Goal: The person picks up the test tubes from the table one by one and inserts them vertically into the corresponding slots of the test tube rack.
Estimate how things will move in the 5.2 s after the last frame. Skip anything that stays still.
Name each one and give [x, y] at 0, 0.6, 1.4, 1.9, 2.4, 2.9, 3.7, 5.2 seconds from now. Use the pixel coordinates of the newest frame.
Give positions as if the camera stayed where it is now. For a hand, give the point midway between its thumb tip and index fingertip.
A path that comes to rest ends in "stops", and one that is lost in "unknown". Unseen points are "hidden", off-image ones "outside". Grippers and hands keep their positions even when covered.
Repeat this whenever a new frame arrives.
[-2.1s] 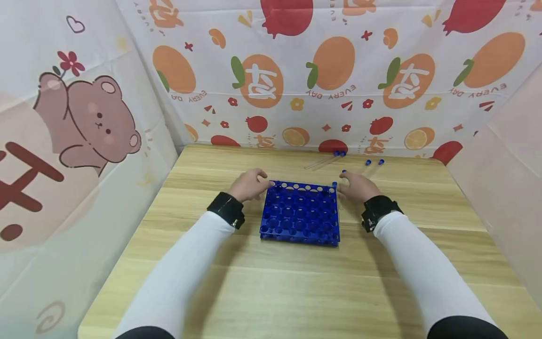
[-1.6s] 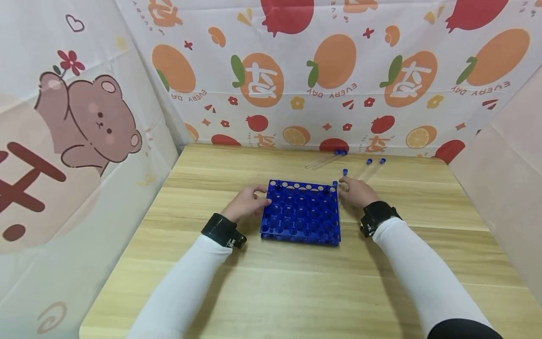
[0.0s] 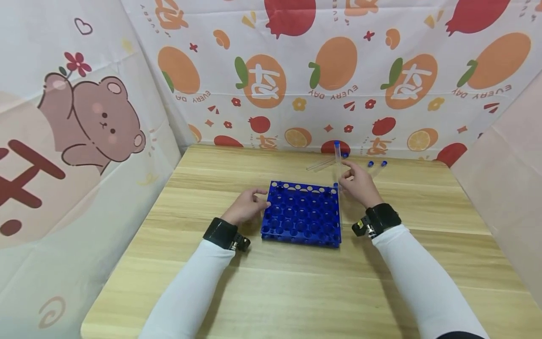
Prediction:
clear test tube with blue cap: [339, 163] [312, 166] [294, 173] [281, 166] [274, 162] [273, 164] [275, 172] [274, 172]
left hand: [254, 199] [262, 177] [282, 176] [268, 166] [262, 160] [260, 161] [262, 171] [261, 183]
right hand: [327, 170] [300, 176] [282, 189] [295, 210] [301, 218] stops

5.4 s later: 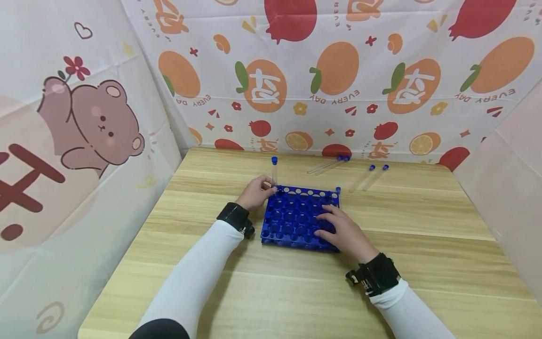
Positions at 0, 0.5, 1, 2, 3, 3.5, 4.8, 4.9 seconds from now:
clear test tube with blue cap: [340, 203] [340, 203] [340, 203] [340, 203] [340, 203] [341, 208] [349, 198] [350, 194]
left hand: [261, 187] [261, 186] [258, 191] [257, 211] stops

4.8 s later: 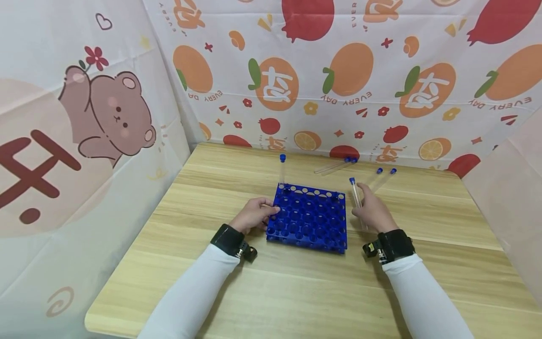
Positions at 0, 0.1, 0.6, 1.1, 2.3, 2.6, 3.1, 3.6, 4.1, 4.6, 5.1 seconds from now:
clear test tube with blue cap: [357, 200] [359, 196] [349, 177] [332, 172] [296, 169] [294, 171] [294, 176] stops
right hand: [343, 197] [344, 193] [335, 176] [315, 170] [282, 165] [280, 168] [278, 173] [277, 177] stops

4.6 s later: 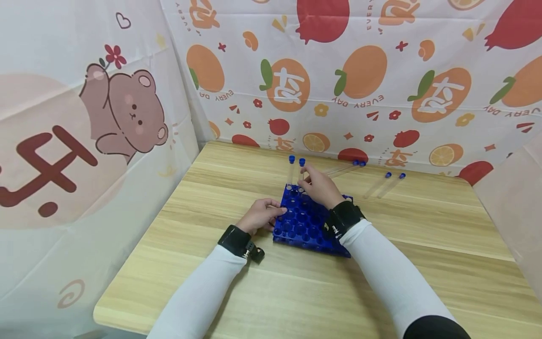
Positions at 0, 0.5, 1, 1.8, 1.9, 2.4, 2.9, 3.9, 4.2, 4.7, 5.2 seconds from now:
clear test tube with blue cap: [391, 186] [391, 186] [391, 186] [391, 186] [391, 186] [391, 186] [397, 186] [407, 190] [406, 190] [404, 178] [389, 171]
right hand: [285, 178] [284, 177] [287, 171] [342, 158] [350, 158] [365, 179] [367, 191] [388, 192] [393, 190] [388, 177] [371, 164]

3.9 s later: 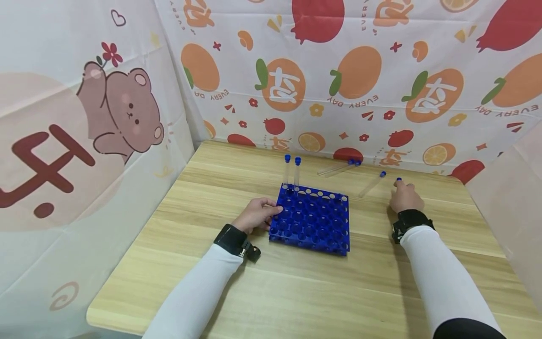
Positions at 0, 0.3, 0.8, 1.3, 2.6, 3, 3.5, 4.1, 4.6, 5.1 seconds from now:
clear test tube with blue cap: [398, 191] [398, 191] [396, 179] [379, 170] [332, 166] [322, 171] [319, 173] [314, 177] [313, 178] [312, 181]
right hand: [383, 191] [387, 189] [383, 177] [365, 164] [314, 163] [307, 165] [304, 165] [299, 170] [298, 173] [297, 178]

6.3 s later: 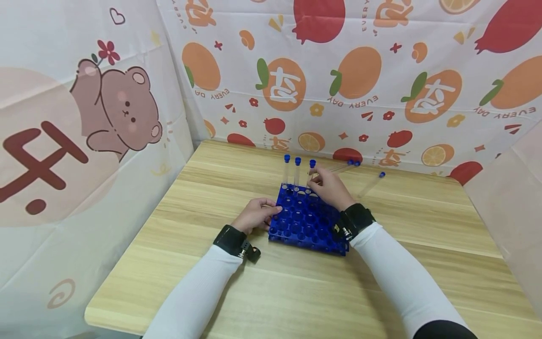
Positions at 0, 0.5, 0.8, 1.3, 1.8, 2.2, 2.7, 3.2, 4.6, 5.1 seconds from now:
clear test tube with blue cap: [371, 186] [371, 186] [371, 186] [371, 186] [371, 186] [371, 186] [371, 186] [371, 188] [359, 193] [360, 183]
right hand: [294, 179] [294, 177] [294, 177] [296, 175] [307, 173] [327, 172] [341, 183] [343, 193] [349, 189] [343, 182]

